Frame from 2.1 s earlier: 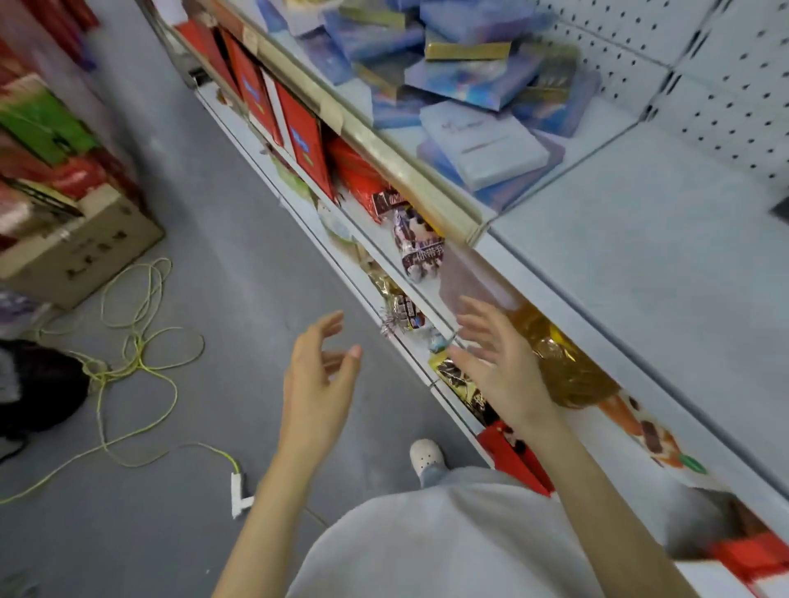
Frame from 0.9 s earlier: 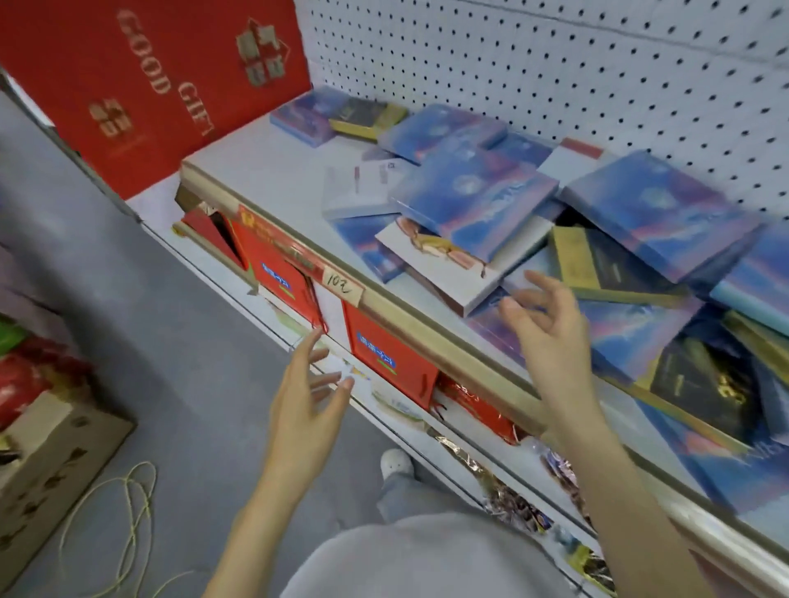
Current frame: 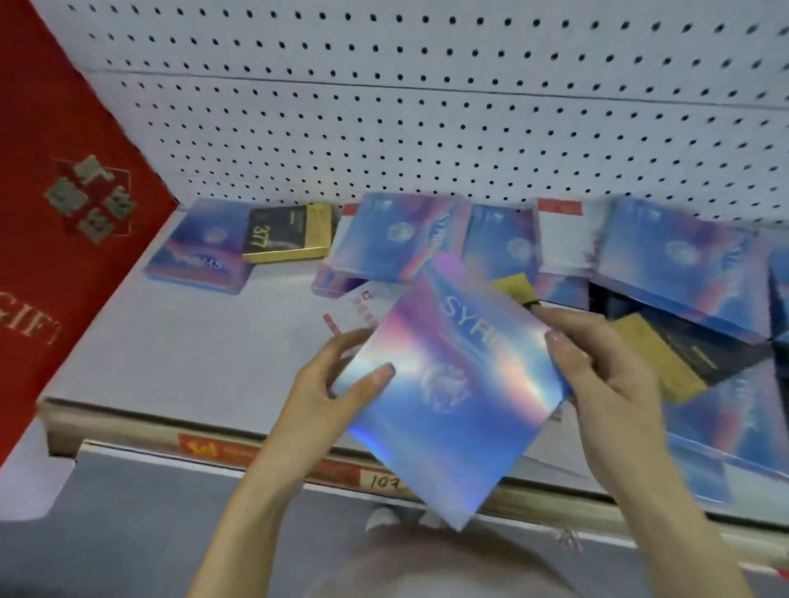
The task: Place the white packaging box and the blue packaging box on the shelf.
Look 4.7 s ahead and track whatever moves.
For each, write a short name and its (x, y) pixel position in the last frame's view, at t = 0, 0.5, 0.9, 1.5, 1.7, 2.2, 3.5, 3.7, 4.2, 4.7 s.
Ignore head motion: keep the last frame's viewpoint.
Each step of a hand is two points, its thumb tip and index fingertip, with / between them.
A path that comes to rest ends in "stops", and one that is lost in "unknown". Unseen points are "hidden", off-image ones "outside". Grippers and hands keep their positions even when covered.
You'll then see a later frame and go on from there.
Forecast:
iridescent blue SYRINX box: (449, 388) (211, 375) (207, 371) (215, 356) (203, 359) (419, 363) outside outside outside outside
white box with red corner: (361, 311) (361, 311) (332, 354) (309, 352) (275, 354) (655, 487) outside outside outside outside
left hand: (398, 369)/(384, 339) (147, 393)/(155, 382) (133, 390)/(141, 379) (140, 371)/(145, 361) (126, 375)/(136, 369) (369, 404)/(389, 377) outside outside outside outside
right hand: (547, 340)/(535, 326) (363, 347)/(392, 318) (326, 360)/(385, 309) (318, 372)/(353, 335) (300, 369)/(323, 328) (712, 553)/(727, 496) outside outside outside outside

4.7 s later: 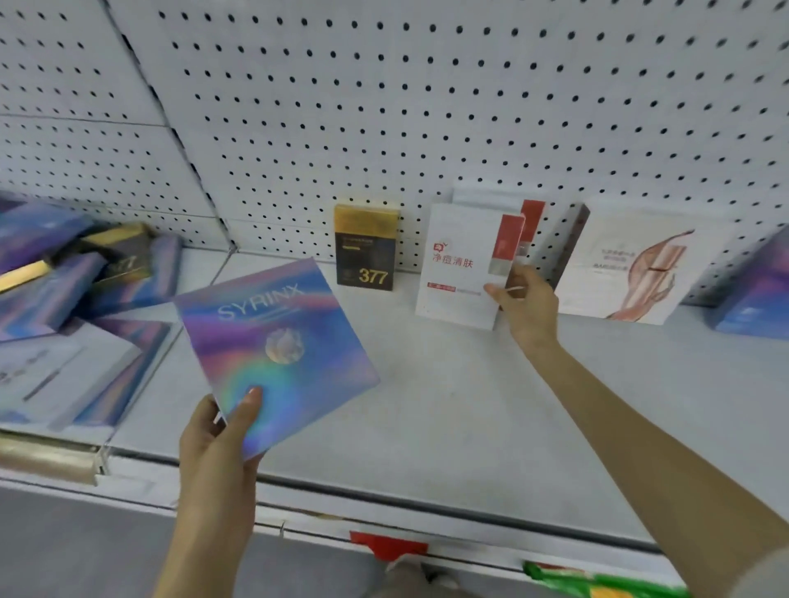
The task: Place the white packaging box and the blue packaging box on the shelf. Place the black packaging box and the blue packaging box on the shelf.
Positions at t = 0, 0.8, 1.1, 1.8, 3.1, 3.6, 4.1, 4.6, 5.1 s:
iridescent blue SYRINX box: (279, 353) (356, 344) (552, 394) outside outside stops
left hand: (255, 391)/(259, 376) (328, 377)/(333, 356) (518, 429)/(516, 409) (767, 360)/(779, 338) (738, 418)/(725, 387) outside outside outside outside
right hand: (488, 284)/(500, 272) (500, 301)/(496, 310) (601, 458)/(596, 432) outside (772, 415)/outside outside outside outside outside

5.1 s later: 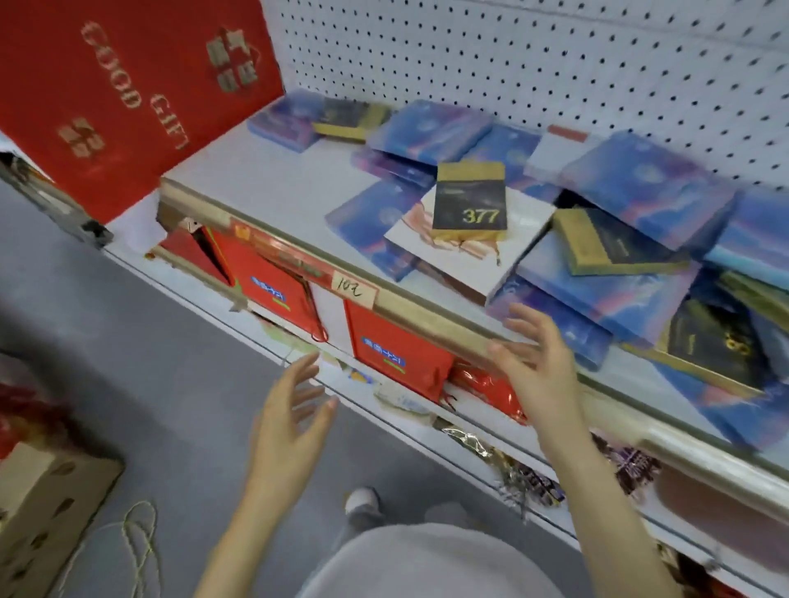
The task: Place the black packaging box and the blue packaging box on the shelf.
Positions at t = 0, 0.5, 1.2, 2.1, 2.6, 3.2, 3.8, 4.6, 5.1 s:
black and gold 377 box: (470, 200) (470, 200) (452, 181) (450, 189) (631, 325) outside outside outside outside
iridescent blue SYRINX box: (429, 131) (429, 131) (429, 131) (424, 110) (560, 199) outside outside outside outside
left hand: (336, 398)/(322, 355) (377, 229)/(378, 203) (405, 165)/(411, 149) (379, 130)/(374, 117) (463, 240)/(514, 186) outside outside outside outside
right hand: (491, 343)/(507, 305) (487, 213)/(511, 201) (454, 203)/(482, 189) (441, 208)/(453, 217) (597, 354)/(619, 345) outside unknown

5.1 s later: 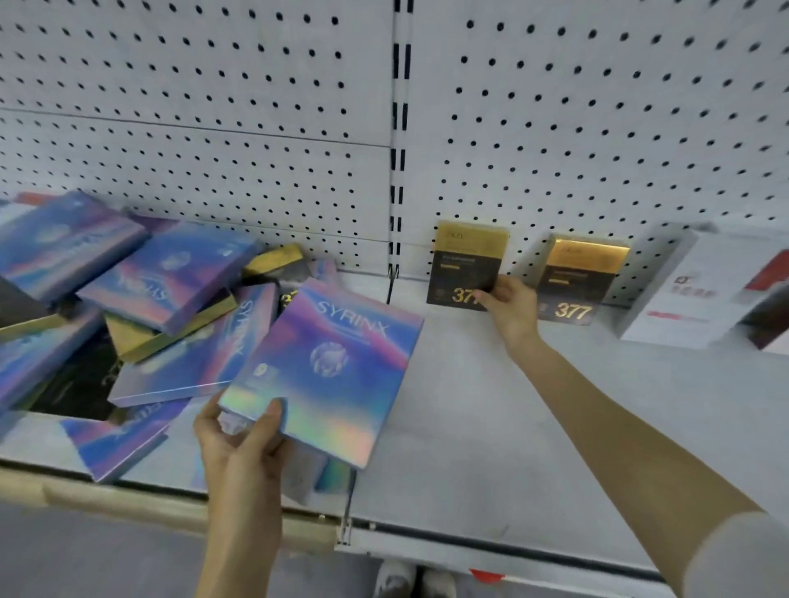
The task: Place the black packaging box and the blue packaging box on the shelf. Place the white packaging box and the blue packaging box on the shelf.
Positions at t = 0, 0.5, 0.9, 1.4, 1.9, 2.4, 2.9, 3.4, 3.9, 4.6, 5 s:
iridescent blue SYRINX box: (324, 369) (320, 348) (418, 352) outside outside outside outside outside outside hidden hidden
left hand: (275, 398)/(234, 376) (274, 373)/(244, 350) (378, 390)/(364, 353) (786, 517)/(753, 504) outside outside outside outside outside outside outside
right hand: (474, 294)/(483, 283) (477, 279)/(477, 281) (496, 344)/(466, 355) outside outside outside outside outside outside outside outside

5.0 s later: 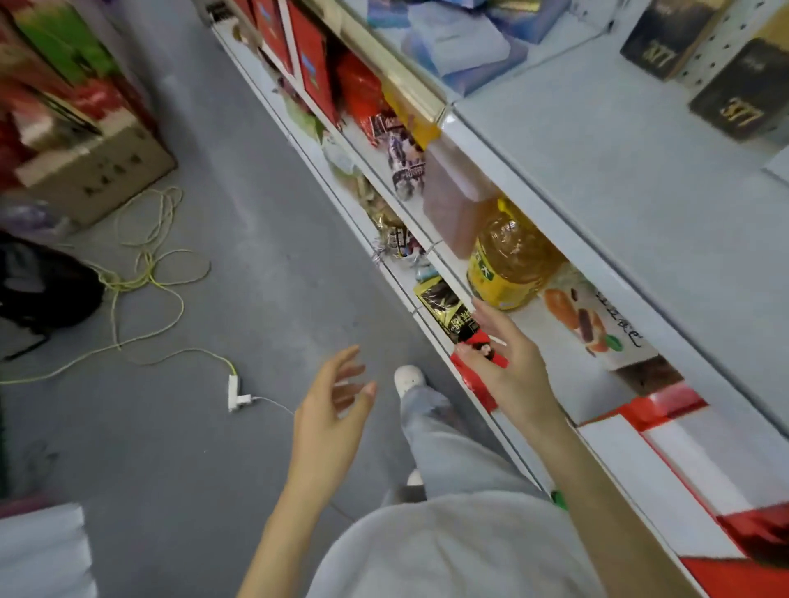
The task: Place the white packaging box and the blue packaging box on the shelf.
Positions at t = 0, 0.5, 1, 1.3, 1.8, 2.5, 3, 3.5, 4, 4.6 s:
left hand: (371, 387)/(365, 352) (268, 144)/(259, 111) (257, 72)/(251, 44) outside outside outside outside outside outside outside
right hand: (454, 347)/(467, 295) (322, 119)/(335, 70) (293, 17)/outside outside outside outside outside outside outside outside

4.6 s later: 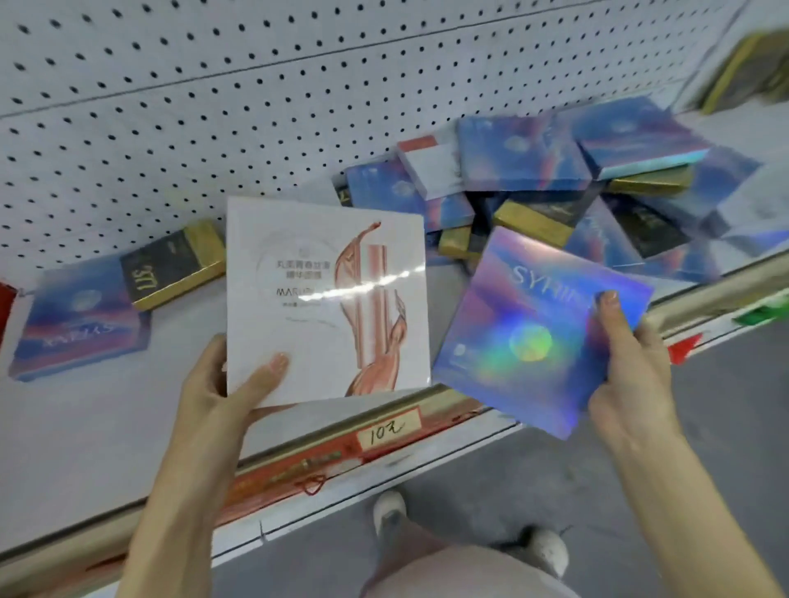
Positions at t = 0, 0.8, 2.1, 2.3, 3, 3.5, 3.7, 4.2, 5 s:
white box with rose-gold bottle picture: (328, 302) outside outside outside outside outside stops
iridescent blue SYRINX box: (540, 330) outside outside outside outside outside outside outside outside
left hand: (291, 358)/(268, 325) outside outside outside outside outside outside outside outside
right hand: (604, 294)/(594, 296) outside outside outside outside outside outside outside outside

